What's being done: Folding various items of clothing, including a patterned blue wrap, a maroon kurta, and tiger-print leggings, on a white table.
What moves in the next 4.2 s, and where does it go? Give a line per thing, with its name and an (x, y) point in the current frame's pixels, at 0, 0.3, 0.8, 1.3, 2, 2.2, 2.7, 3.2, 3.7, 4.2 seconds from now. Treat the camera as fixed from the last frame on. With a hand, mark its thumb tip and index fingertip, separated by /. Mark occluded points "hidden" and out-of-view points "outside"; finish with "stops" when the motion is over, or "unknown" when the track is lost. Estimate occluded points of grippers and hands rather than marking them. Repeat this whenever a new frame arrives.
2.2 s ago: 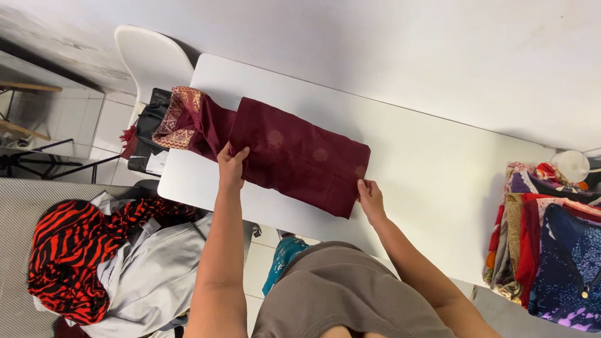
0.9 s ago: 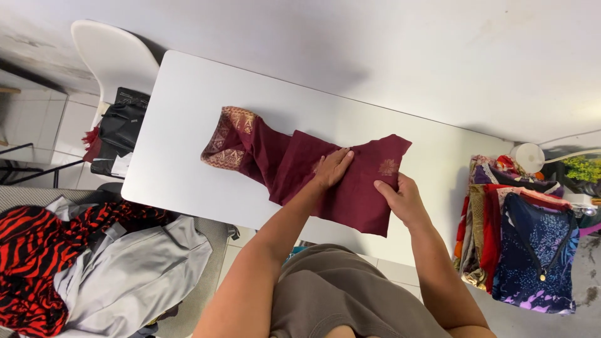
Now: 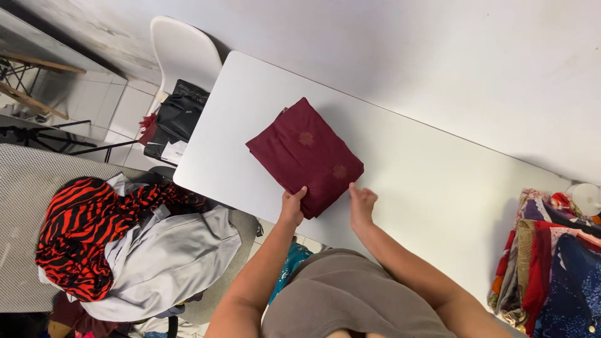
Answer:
maroon kurta: (305, 157) (308, 154) (352, 158) (345, 183) (338, 181) (334, 183) (339, 182) (337, 185) (334, 180) (340, 181)
left hand: (298, 183)/(303, 179) (303, 181)/(304, 179) (293, 144)/(311, 150) (329, 150)/(321, 149) (311, 139)/(299, 135) (318, 148)/(302, 146) (303, 148)/(304, 152) (331, 162)/(314, 149) (323, 143)/(316, 138) (332, 142)/(318, 126)
right hand: (350, 181)/(356, 182) (339, 166)/(336, 161) (339, 201)/(335, 194) (383, 169)/(383, 168) (346, 165)/(362, 149) (335, 178)/(363, 149) (354, 158)/(380, 146) (317, 135)/(329, 142) (348, 133)/(360, 133) (365, 155)/(364, 165)

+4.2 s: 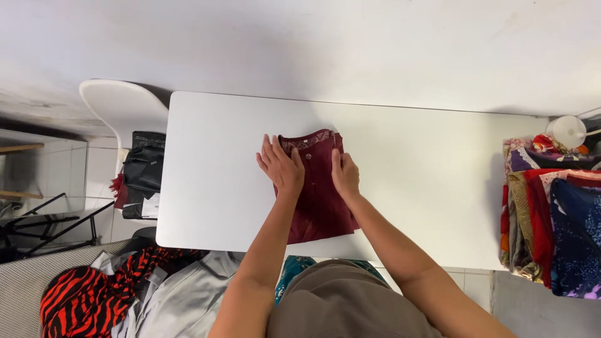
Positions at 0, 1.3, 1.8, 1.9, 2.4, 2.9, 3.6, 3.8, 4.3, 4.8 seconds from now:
maroon kurta: (316, 188) (375, 199) (552, 243) (555, 247) (540, 257) (534, 258) (545, 219) stops
left hand: (297, 151)/(278, 140) (387, 185)/(356, 160) (596, 237)/(586, 187) outside/(594, 194) outside (588, 262)/outside (485, 175)/(486, 138) (413, 160)/(398, 123) (204, 192)/(150, 173) (108, 300)/(51, 318)
right hand: (334, 153)/(336, 163) (434, 197)/(438, 183) outside outside outside (595, 242)/outside (590, 169)/outside (505, 144)/(546, 102) (219, 162)/(196, 120) (82, 321)/(37, 317)

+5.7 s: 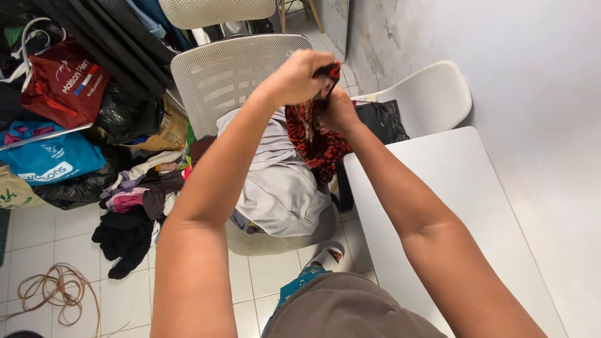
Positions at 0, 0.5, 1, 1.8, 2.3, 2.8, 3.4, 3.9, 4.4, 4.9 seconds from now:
red and black tiger-print leggings: (313, 131) (336, 75) (526, 112) (513, 236) outside outside (493, 308) (495, 307) outside (467, 267)
right hand: (312, 107)/(316, 82) (474, 20)/(454, 34) outside outside (492, 240)/(514, 219) outside outside outside outside outside

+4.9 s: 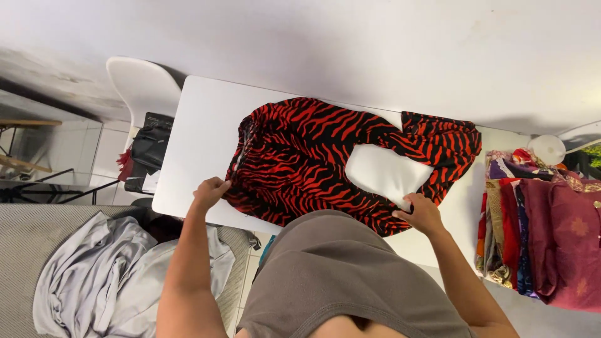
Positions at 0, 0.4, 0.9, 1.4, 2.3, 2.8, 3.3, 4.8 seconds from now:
red and black tiger-print leggings: (329, 160) (326, 159) (324, 157) (329, 158) (332, 101) (306, 92) (236, 97) (298, 186)
left hand: (230, 183)/(225, 185) (221, 184)/(219, 186) (245, 159)/(237, 158) (234, 155)/(232, 157) (216, 88)/(213, 58) (129, 23)/(111, 18) outside (178, 132)/(175, 120)
right hand: (395, 214)/(405, 199) (365, 201)/(370, 196) (344, 168)/(349, 167) (337, 165)/(336, 161) (405, 79)/(409, 60) (408, 64)/(412, 65) (337, 129)/(338, 126) (443, 207)/(440, 201)

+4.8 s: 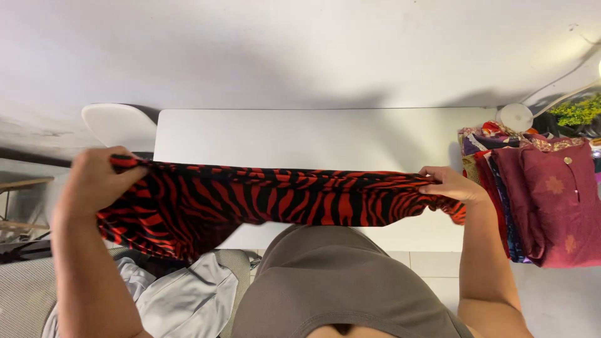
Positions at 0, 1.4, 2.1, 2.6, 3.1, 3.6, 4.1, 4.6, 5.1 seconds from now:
red and black tiger-print leggings: (272, 197) (298, 175) (282, 179) (289, 171) (287, 169) (283, 164) (283, 158) (273, 159) (269, 158)
left hand: (142, 169)/(137, 158) (222, 188)/(201, 165) (222, 190)/(200, 167) (269, 208)/(262, 187) (295, 194)/(294, 183) (300, 185)/(301, 183) (294, 175)/(295, 174) (287, 182)/(289, 180) (286, 181)/(287, 180)
right hand: (418, 188)/(415, 184) (447, 153)/(451, 161) (416, 111)/(407, 115) (407, 171)/(409, 155) (426, 179)/(431, 178) (445, 153)/(450, 162) (409, 156)/(414, 155) (438, 152)/(439, 152) (379, 124)/(384, 127)

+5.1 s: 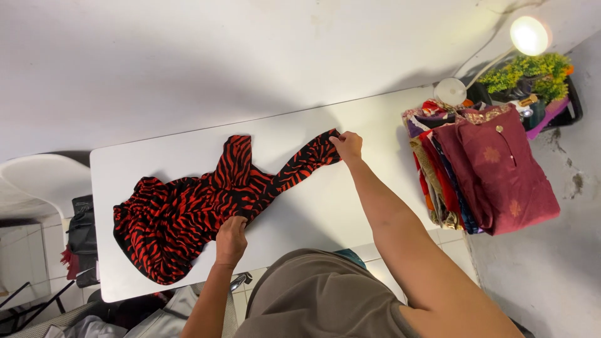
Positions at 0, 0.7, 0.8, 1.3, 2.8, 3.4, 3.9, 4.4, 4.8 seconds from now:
red and black tiger-print leggings: (221, 199) (239, 209) (243, 208) (252, 213) (249, 234) (247, 229) (246, 227) (247, 233) (253, 231)
left hand: (243, 222)/(243, 221) (259, 235)/(261, 233) (267, 240)/(270, 238) (264, 190)/(251, 172) (230, 261)/(222, 250) (210, 259)/(212, 256) (226, 255)/(227, 252) (239, 268)/(235, 264) (175, 275)/(159, 279)
right hand: (331, 138)/(337, 141) (403, 145)/(407, 147) (409, 173)/(414, 172) (372, 192)/(383, 178) (375, 202)/(360, 198) (393, 201)/(392, 194) (384, 201)/(386, 198) (386, 217)/(399, 209) (390, 224)/(403, 224)

